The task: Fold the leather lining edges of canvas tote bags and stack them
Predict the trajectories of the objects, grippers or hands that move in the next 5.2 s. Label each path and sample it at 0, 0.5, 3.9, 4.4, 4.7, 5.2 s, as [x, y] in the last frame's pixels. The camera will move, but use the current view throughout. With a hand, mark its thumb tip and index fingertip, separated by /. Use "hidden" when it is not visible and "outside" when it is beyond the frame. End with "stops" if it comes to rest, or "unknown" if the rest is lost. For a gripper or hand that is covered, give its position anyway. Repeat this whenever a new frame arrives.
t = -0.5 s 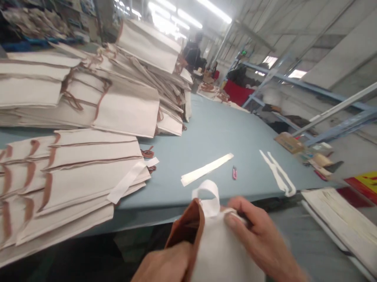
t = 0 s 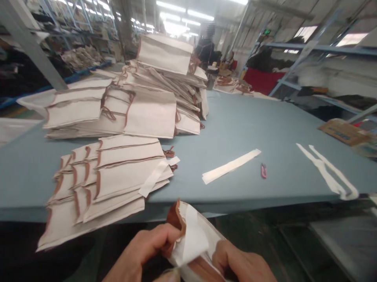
canvas tote bag with brown lining and white strap: [202, 236] [176, 235] outside outside outside hidden

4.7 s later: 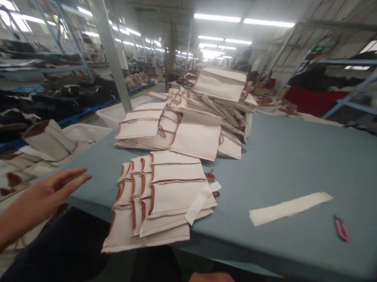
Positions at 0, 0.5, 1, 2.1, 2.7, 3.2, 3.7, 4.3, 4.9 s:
canvas tote bag with brown lining: [176, 158] [176, 158] [178, 159] [180, 175] [194, 155] [197, 144] [189, 147] [214, 175] [233, 221]
short white fabric strip: [200, 201] [200, 201] [203, 202] [207, 205] [211, 206] [208, 204] [216, 196] [242, 211] [269, 257]
left hand: [94, 178]/[91, 177] [149, 189]/[147, 184] [156, 155]/[152, 154] [160, 184]/[154, 200] [172, 156]/[170, 156] [178, 143]/[172, 144] [172, 143]/[169, 145] [216, 174]/[201, 173] [174, 179]/[173, 180]

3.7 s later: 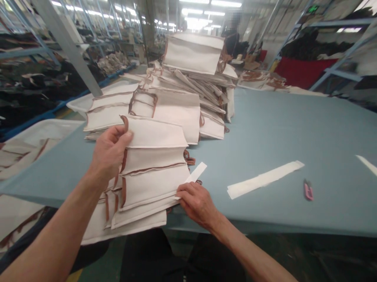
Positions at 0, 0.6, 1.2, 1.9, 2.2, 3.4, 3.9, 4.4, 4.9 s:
canvas tote bag with brown lining: [156, 133] [175, 160] [197, 203] [223, 259] [213, 248] [217, 248] [222, 261] [213, 253] [222, 251]
short white fabric strip: [192, 179] [199, 192] [222, 233] outside [228, 264] outside [254, 264] [214, 233] [218, 203]
left hand: [135, 130]/[134, 133] [160, 159]/[150, 160] [149, 168]/[150, 169] [191, 246]/[197, 247] [187, 238]/[187, 244] [194, 237]/[194, 247] [183, 235]/[183, 247] [184, 232]/[186, 246] [190, 231]/[194, 245]
right hand: [178, 194]/[176, 200] [188, 166]/[189, 176] unknown

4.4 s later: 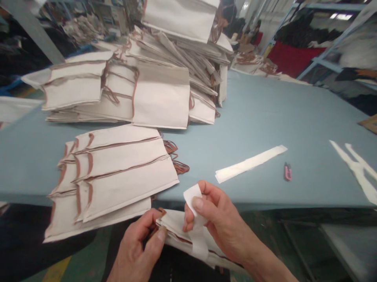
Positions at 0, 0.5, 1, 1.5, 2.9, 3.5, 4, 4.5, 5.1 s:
canvas tote bag with brown lining: [197, 239] [206, 236] [197, 237] [197, 244] [197, 239] [195, 238] [205, 246] [204, 240] [204, 242]
short white fabric strip: [198, 223] [204, 190] [200, 220] [205, 225] [204, 227] [200, 226] [200, 221] [200, 219] [197, 220]
left hand: [166, 222]/[169, 235] [173, 221]/[178, 234] [179, 223]/[185, 234] [176, 227]/[186, 238] [180, 227]/[182, 231] [181, 225]/[183, 236] [181, 227]/[180, 239] [182, 233]/[184, 226] [181, 228]/[183, 224]
right hand: [189, 199]/[190, 206] [213, 189]/[207, 194] [183, 221]/[182, 228] [189, 226]/[187, 234] [192, 226]/[192, 236] [192, 223]/[191, 229] [188, 229]/[188, 235] [188, 227]/[190, 237] [187, 228]/[186, 238]

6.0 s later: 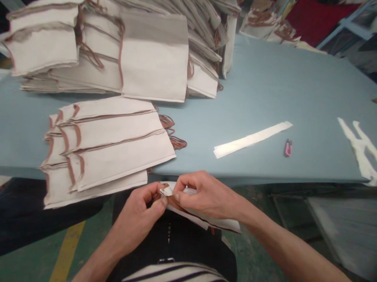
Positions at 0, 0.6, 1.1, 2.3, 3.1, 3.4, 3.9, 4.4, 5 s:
canvas tote bag with brown lining: [194, 210] [187, 207] [187, 207] [193, 209] [192, 211] [190, 211] [193, 212] [187, 204] [192, 208]
short white fabric strip: [188, 191] [189, 192] [189, 192] hidden [189, 189] [188, 193] [190, 191] [198, 202] [202, 196]
left hand: [169, 195]/[171, 204] [172, 192]/[174, 203] [168, 194]/[169, 200] [173, 189]/[171, 198] [169, 193]/[170, 205] [167, 194]/[167, 201] [168, 192]/[168, 203] [162, 200]/[166, 207] [177, 197]/[184, 207]
right hand: [177, 197]/[180, 205] [181, 185]/[181, 194] [176, 190]/[176, 198] [178, 186]/[180, 196] [177, 189]/[176, 197] [176, 189]/[175, 198] [177, 188]/[178, 200] [185, 195]/[184, 205] [185, 191]/[191, 197]

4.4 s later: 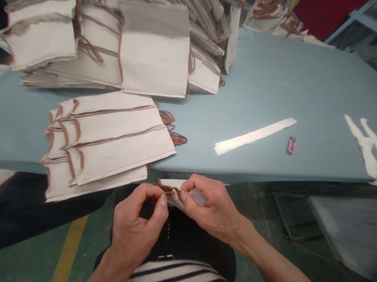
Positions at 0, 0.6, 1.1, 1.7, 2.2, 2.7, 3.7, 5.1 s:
canvas tote bag with brown lining: [186, 200] [190, 203] [193, 215] [190, 209] [191, 210] [190, 210] [190, 208] [192, 222]
short white fabric strip: [197, 197] [201, 192] [204, 201] [196, 205] [187, 214] [188, 218] [206, 212] [196, 210]
left hand: [161, 195]/[165, 202] [176, 192]/[183, 202] [182, 199]/[184, 209] [179, 198]/[178, 214] [166, 208]/[168, 226] [170, 215]/[173, 228] [184, 213]/[185, 227] [175, 215]/[181, 232]
right hand: [184, 190]/[182, 200] [184, 186]/[190, 193] [191, 197]/[190, 197] [181, 201]/[182, 201] [178, 217]/[177, 213] [182, 223]/[178, 224] [198, 217]/[189, 206] [183, 219]/[185, 217]

